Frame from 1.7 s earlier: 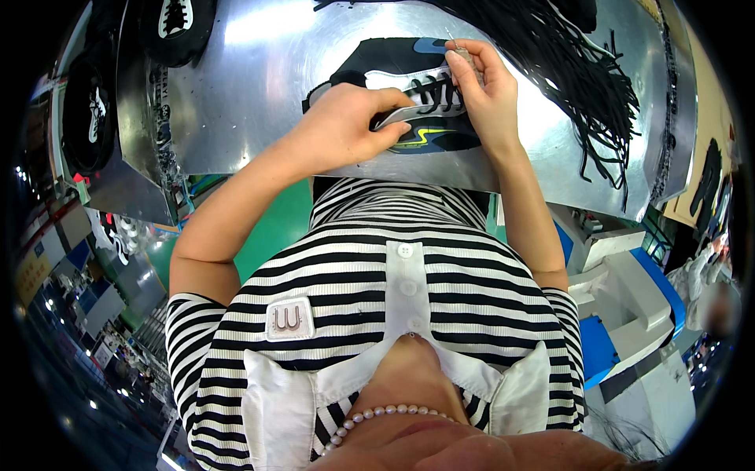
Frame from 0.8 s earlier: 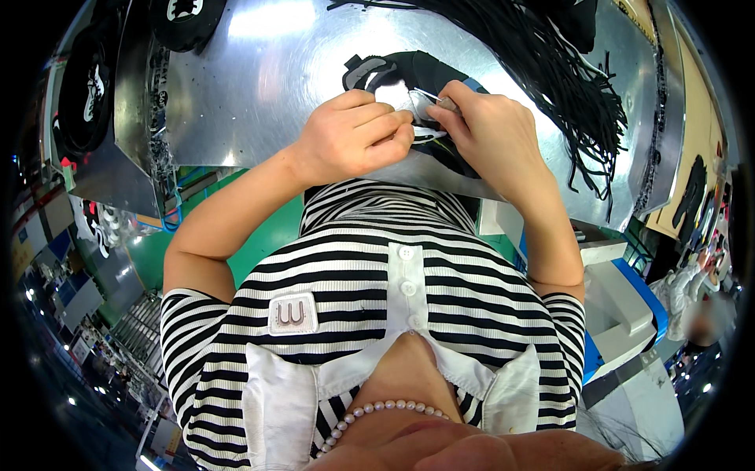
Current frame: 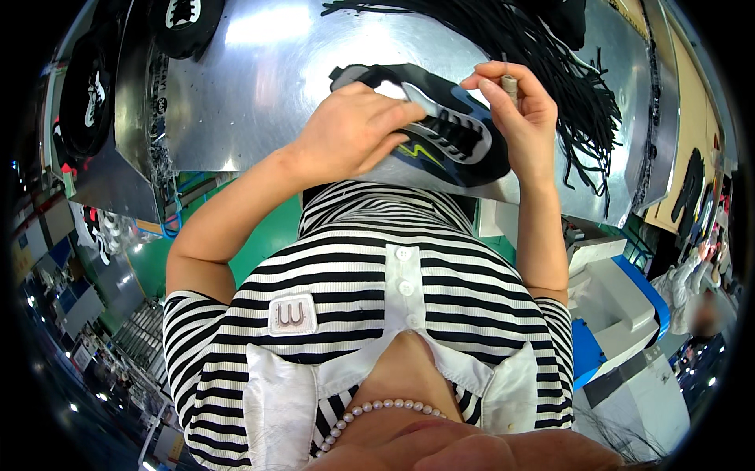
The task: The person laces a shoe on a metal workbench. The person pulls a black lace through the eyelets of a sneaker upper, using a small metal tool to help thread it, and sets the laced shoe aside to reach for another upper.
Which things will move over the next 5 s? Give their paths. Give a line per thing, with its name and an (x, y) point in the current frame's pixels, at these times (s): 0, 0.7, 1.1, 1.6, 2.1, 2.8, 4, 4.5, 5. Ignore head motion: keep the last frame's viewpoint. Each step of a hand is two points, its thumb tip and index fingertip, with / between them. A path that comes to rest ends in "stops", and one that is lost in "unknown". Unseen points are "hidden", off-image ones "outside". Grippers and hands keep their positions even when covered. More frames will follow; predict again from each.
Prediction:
black and blue sneaker upper: (429, 127) (417, 107) (421, 110) (415, 105) (428, 116) (435, 122) (401, 118) (406, 121) (418, 127)
small metal lacing tool: (508, 87) (469, 88) (476, 98) (434, 109) (506, 101) (511, 103) (484, 91) (449, 128) (482, 134)
left hand: (402, 141)/(420, 113) (417, 79)/(428, 53) (427, 72)/(433, 56) (421, 73)/(427, 55) (431, 86)/(445, 66) (418, 111)/(408, 106) (425, 90)/(400, 90) (422, 96)/(394, 90) (428, 109)/(412, 106)
right hand: (481, 85)/(478, 70) (444, 91)/(448, 82) (452, 99)/(457, 90) (427, 108)/(431, 103) (472, 97)/(480, 87) (468, 102)/(499, 98) (467, 88)/(479, 87) (437, 126)/(423, 120) (451, 130)/(445, 125)

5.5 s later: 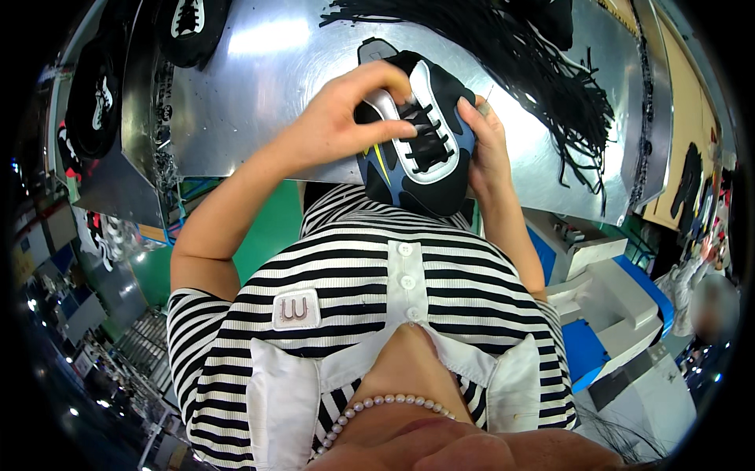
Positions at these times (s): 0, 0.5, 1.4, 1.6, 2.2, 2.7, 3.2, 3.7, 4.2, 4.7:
black and blue sneaker upper: (418, 135) (415, 135) (413, 149) (410, 146) (407, 142) (440, 112) (423, 86) (398, 92) (404, 106) (417, 90)
small metal lacing tool: (475, 123) (476, 110) (489, 118) (488, 117) (493, 116) (509, 95) (514, 97) (452, 123) (463, 108) (501, 92)
left hand: (404, 129)/(407, 106) (416, 139)/(399, 131) (387, 129)/(378, 135) (387, 142)/(366, 137) (404, 121)/(401, 133) (372, 97)/(380, 94) (362, 89)/(372, 65) (372, 90)/(382, 70) (381, 99)/(391, 80) (363, 83)/(385, 68)
right hand: (461, 100)/(460, 100) (449, 103)/(450, 102) (459, 114)/(462, 108) (460, 112)/(462, 108) (464, 113)/(466, 105) (493, 87)/(485, 73) (501, 82)/(496, 77) (420, 106)/(422, 93) (425, 121)/(431, 116) (473, 87)/(473, 68)

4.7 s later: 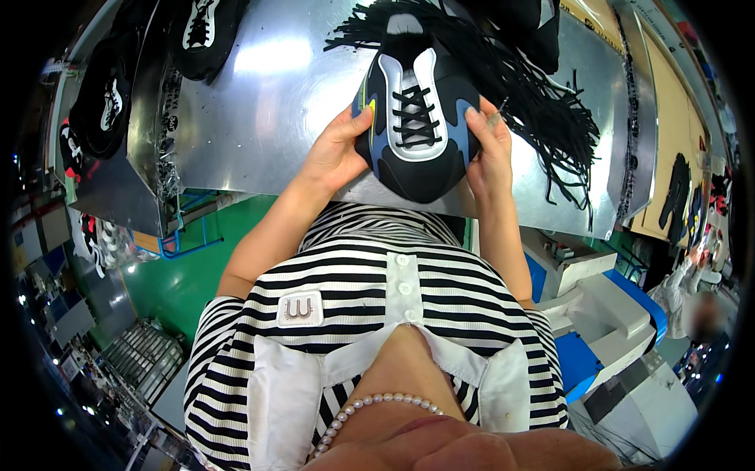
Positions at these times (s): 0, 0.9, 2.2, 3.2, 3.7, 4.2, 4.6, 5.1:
black and blue sneaker upper: (415, 115) (386, 125) (418, 141) (424, 136) (414, 143) (401, 144) (402, 139) (199, 31)
small metal lacing tool: (493, 118) (421, 147) hidden hidden (499, 152) (450, 140) (456, 133) (491, 76)
left hand: (366, 107)/(387, 94) (363, 117)/(381, 109) (405, 165)/(404, 150) (382, 128)/(402, 123) (380, 131)/(404, 124) (370, 135)/(396, 126) (376, 133)/(396, 115) (214, 21)/(217, 4)
right hand: (467, 113)/(468, 95) (422, 147)/(407, 136) (451, 126)/(437, 107) (481, 123)/(455, 109) (464, 137)/(460, 123) (449, 151)/(439, 139) (441, 144)/(434, 122) (469, 70)/(467, 66)

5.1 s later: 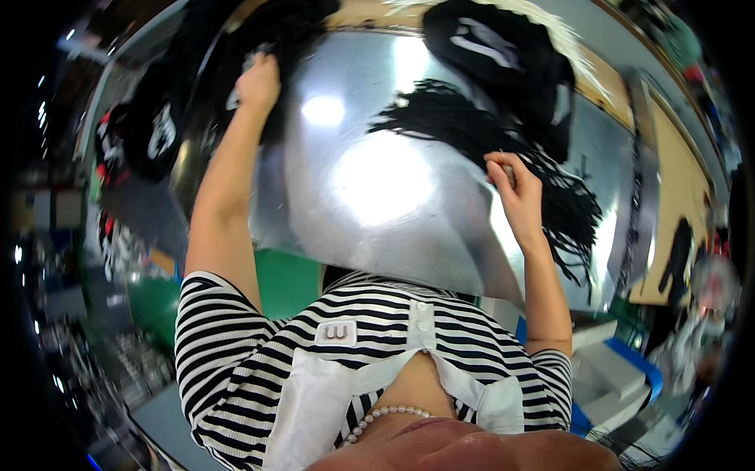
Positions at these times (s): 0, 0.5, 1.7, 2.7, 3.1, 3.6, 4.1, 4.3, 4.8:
small metal lacing tool: (508, 172) (578, 102) (505, 110) (481, 171) (465, 206) (465, 215) (461, 213) (457, 211) (474, 204)
black and blue sneaker upper: (478, 45) (481, 41) (319, 91) (424, 224) (414, 204) (428, 200) (415, 202) (415, 201) (413, 216)
black shoelace: hidden hidden hidden hidden (438, 268) (447, 245) (434, 246) (430, 246) (426, 269)
stack of black sneaker uppers: (517, 68) (525, 71) (380, 58) (334, 86) stops
left hand: (265, 76)/(269, 59) (520, 77)/(509, 67) (382, 50)/(355, 42) (415, 224)/(419, 204) (402, 210)/(399, 185) (428, 183)/(436, 184) (430, 198)/(430, 198) (430, 202)/(431, 195) (431, 233)/(433, 214)
right hand: (490, 166)/(489, 161) (568, 94)/(564, 100) (497, 115)/(507, 116) (705, 269)/(709, 248) (455, 211)/(450, 209) (448, 209)/(442, 212) (454, 216)/(457, 206) (454, 215)/(456, 208) (443, 215)/(456, 203)

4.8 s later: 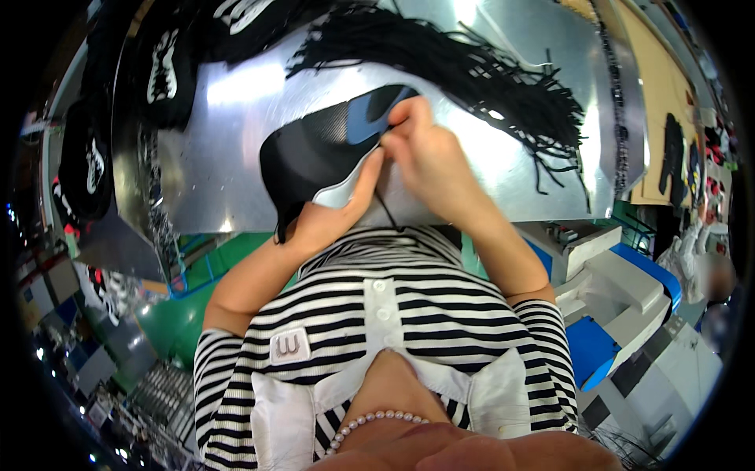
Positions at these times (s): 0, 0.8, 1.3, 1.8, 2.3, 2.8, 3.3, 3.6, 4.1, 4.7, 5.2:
small metal lacing tool: (421, 116) (449, 99) (446, 243) (413, 105) (403, 90) (419, 105) (407, 144) (402, 138) (393, 139) (447, 114) (453, 123)
black and blue sneaker upper: (336, 147) (319, 119) (287, 71) (339, 130) (338, 126) (350, 123) (364, 119) (364, 119) (369, 135) (342, 131) (353, 128)
black shoelace: (385, 206) (390, 171) (401, 136) (391, 151) (389, 142) (399, 144) (393, 144) (398, 142) (401, 152) (388, 179) (381, 182)
left hand: (378, 163)/(376, 141) (337, 132)/(335, 119) (276, 46)/(273, 36) (350, 138)/(347, 124) (370, 125)/(353, 122) (381, 113)/(362, 113) (386, 109)/(367, 111) (384, 120)/(371, 115) (375, 143)/(381, 125) (355, 149)/(363, 151) (354, 133)/(353, 130)
right hand: (387, 138)/(399, 120) (421, 94)/(425, 95) (433, 250)/(439, 245) (379, 111)/(377, 99) (374, 95)/(378, 88) (404, 111)/(408, 101) (397, 144)/(404, 138) (397, 137)/(405, 135) (397, 149)/(407, 132) (404, 123)/(430, 103) (417, 122)/(439, 117)

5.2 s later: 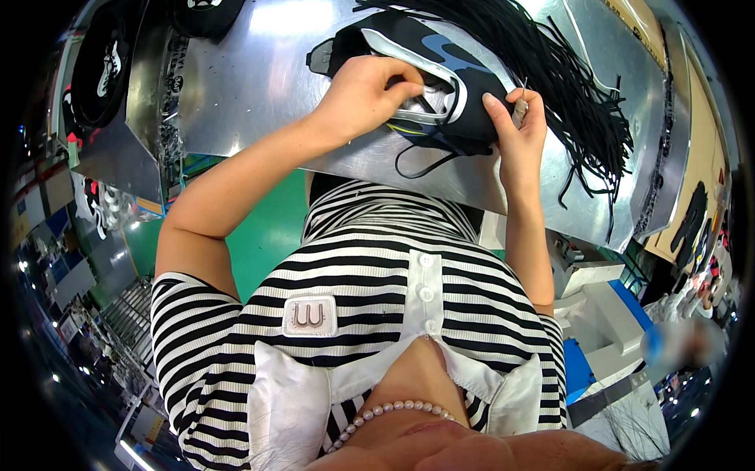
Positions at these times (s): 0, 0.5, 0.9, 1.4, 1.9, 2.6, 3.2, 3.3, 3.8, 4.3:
small metal lacing tool: (519, 112) (531, 114) (533, 113) (498, 106) (479, 102) (471, 104) (493, 76) (493, 79) (490, 89) (488, 100)
black and blue sneaker upper: (419, 82) (430, 77) (432, 82) (430, 85) (413, 96) (417, 90) (421, 85) (424, 88) (417, 92) (429, 84)
black shoelace: (427, 147) (440, 113) (331, 47) (456, 122) (447, 128) (447, 126) (459, 113) (459, 96) (377, 21) (440, 95)
left hand: (413, 89)/(411, 86) (341, 31)/(343, 22) (244, 37)/(249, 32) (459, 82)/(464, 70) (444, 82)/(429, 94) (438, 93)/(431, 93) (437, 92)/(435, 92) (443, 95)/(444, 81) outside (423, 105)/(428, 92)
right hand: (484, 98)/(506, 102) (499, 98)/(516, 105) (512, 99)/(520, 107) (466, 101)/(463, 93) (448, 99)/(462, 82) (465, 108)/(468, 94) (491, 83)/(487, 68) (471, 76)/(465, 60) (473, 62)/(488, 52) (480, 109)/(488, 88)

